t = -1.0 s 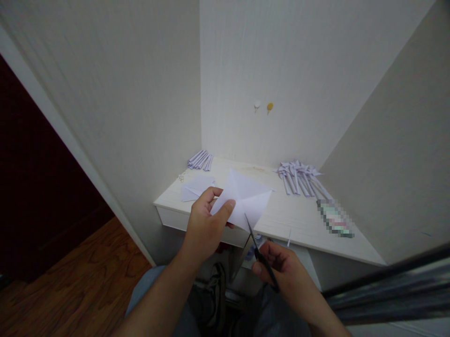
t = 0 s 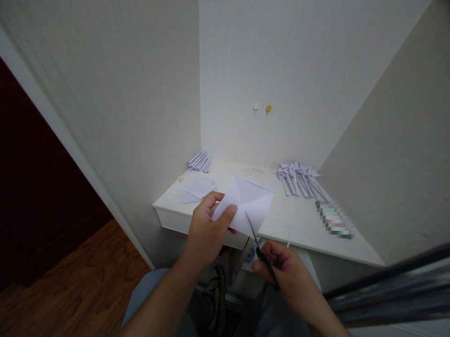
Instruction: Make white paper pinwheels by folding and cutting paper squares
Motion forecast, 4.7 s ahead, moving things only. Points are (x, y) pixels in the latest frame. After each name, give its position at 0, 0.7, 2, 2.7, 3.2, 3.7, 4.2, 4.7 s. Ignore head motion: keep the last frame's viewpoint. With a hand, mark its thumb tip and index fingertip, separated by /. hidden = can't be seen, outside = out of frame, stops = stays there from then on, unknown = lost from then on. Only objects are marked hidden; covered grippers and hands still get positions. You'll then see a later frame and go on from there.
white paper square: (243, 204) (234, 202) (252, 210) (233, 195) (238, 198) (242, 200) stops
black-handled scissors: (259, 250) (260, 260) (283, 219) (258, 255) (255, 258) stops
left hand: (239, 204)/(231, 206) (230, 202)/(224, 202) (251, 220)/(249, 232) (230, 207)/(230, 226) (235, 212)/(232, 233) stops
right hand: (248, 263)/(266, 267) (252, 282)/(261, 275) (263, 224)/(268, 226) (246, 274)/(255, 272) (241, 278)/(254, 273) (242, 276)/(257, 273) (244, 271)/(257, 271) (243, 275)/(258, 274)

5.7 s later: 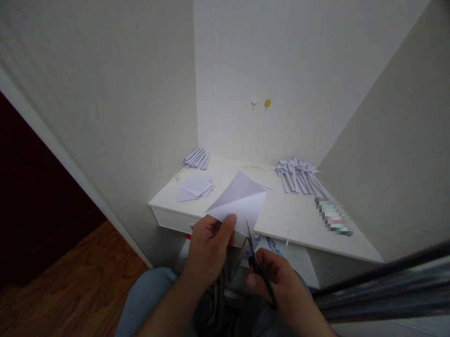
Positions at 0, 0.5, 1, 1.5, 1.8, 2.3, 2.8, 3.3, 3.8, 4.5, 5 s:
white paper square: (239, 199) (237, 202) (240, 207) (239, 207) (239, 208) (237, 211) (236, 212) (238, 215) (239, 217) (237, 236) (233, 241)
black-handled scissors: (255, 258) (253, 258) (253, 256) (252, 254) (251, 254) (250, 255) (250, 259) (251, 258) (251, 258) (283, 222) (269, 230)
left hand: (236, 214)/(233, 235) (235, 214)/(234, 234) (236, 219)/(234, 240) (236, 221)/(234, 241) (236, 221)/(234, 242) (235, 223)/(232, 244) (233, 224)/(231, 241) (236, 227)/(233, 245) (236, 227)/(234, 248) (232, 240)/(234, 241) (227, 243)/(235, 243)
right hand: (241, 277)/(256, 277) (239, 278)/(260, 278) (239, 276)/(260, 277) (237, 272)/(259, 274) (236, 270)/(258, 273) (236, 274)/(255, 275) (237, 282)/(250, 282) (237, 277)/(253, 281) (237, 275)/(258, 279) (260, 232)/(265, 224) (247, 235)/(253, 231)

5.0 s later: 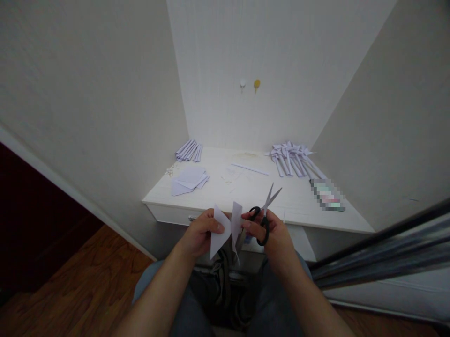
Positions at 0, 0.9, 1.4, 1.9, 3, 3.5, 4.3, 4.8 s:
white paper square: (228, 229) (243, 207) (221, 193) (222, 195) (224, 199) (226, 204) (227, 204) (208, 200)
black-handled scissors: (263, 214) (278, 211) (239, 251) (236, 250) (238, 248) (239, 246) (240, 246) (263, 231)
left hand: (221, 232)/(230, 231) (242, 223)/(242, 233) (216, 208)/(215, 225) (218, 211)/(216, 229) (221, 215)/(219, 233) (223, 219)/(221, 237) (223, 220)/(221, 237) (200, 215)/(200, 227)
right hand: (242, 222)/(248, 217) (254, 210)/(265, 215) (226, 264)/(235, 260) (222, 262)/(236, 261) (225, 260)/(241, 262) (227, 258)/(243, 261) (226, 259)/(243, 261) (241, 246)/(249, 243)

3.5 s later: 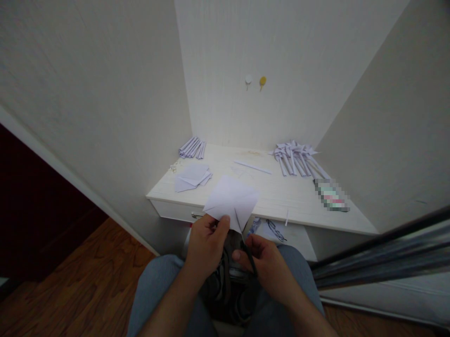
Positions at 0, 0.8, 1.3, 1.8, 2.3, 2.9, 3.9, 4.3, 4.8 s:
white paper square: (231, 200) (232, 201) (214, 196) (240, 220) (246, 205) (245, 207) (226, 192) stops
black-handled scissors: (244, 242) (244, 243) (268, 229) (273, 214) (275, 217) (273, 222) (249, 246) stops
left hand: (229, 216)/(227, 233) (229, 217)/(227, 233) (206, 210)/(206, 223) (229, 224)/(225, 231) (241, 217)/(241, 228) (242, 221)/(239, 239) (227, 210)/(225, 231) stops
right hand: (232, 253)/(248, 257) (231, 255)/(248, 257) (246, 242)/(254, 240) (252, 224)/(255, 223) (254, 220)/(256, 223) (252, 226)/(257, 235) (236, 266)/(246, 265) (234, 266)/(244, 266) (234, 269)/(245, 266)

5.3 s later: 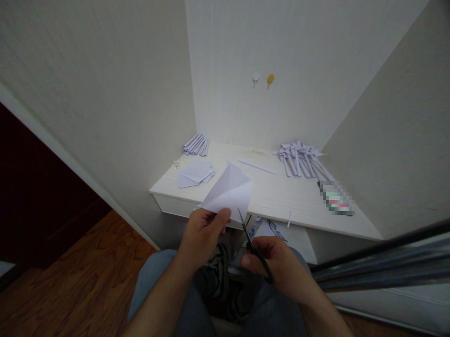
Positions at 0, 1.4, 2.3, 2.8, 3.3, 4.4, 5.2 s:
white paper square: (229, 192) (234, 199) (235, 201) (236, 201) (234, 212) (185, 237) (197, 219)
black-handled scissors: (250, 243) (251, 243) (252, 242) (251, 240) (255, 258) (269, 192) (279, 202)
left hand: (230, 209)/(226, 230) (236, 217)/(230, 235) (236, 218)/(230, 238) (236, 219)/(233, 236) (234, 237)/(233, 253) (191, 262)/(192, 283) (208, 245)/(210, 258)
right hand: (236, 264)/(252, 267) (236, 265)/(249, 267) (236, 259)/(257, 267) (236, 257)/(257, 263) (237, 287)/(266, 292) (267, 196)/(272, 198) (272, 187)/(273, 185)

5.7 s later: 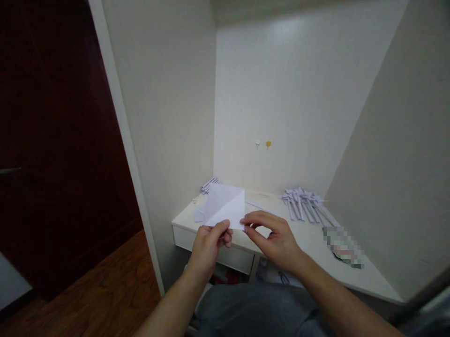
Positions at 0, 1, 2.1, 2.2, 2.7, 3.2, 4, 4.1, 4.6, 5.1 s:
white paper square: (226, 206) (235, 196) (235, 204) (235, 205) (235, 205) (235, 205) (243, 212) (246, 215) (245, 203) (239, 206)
left hand: (231, 223)/(231, 236) (234, 196)/(234, 193) (241, 203)/(236, 198) (240, 203)/(236, 197) (240, 203)/(236, 200) (241, 203)/(237, 201) (246, 211)/(246, 213) (248, 214)/(248, 218) (245, 208)/(247, 207) (240, 202)/(239, 200)
right hand: (247, 229)/(240, 226) (250, 199)/(248, 202) (251, 211)/(251, 211) (252, 211)/(251, 211) (252, 210)/(253, 210) (252, 209)/(255, 208) (254, 207)/(257, 197) (255, 208)/(256, 200) (258, 201)/(261, 202) (257, 212)/(251, 209)

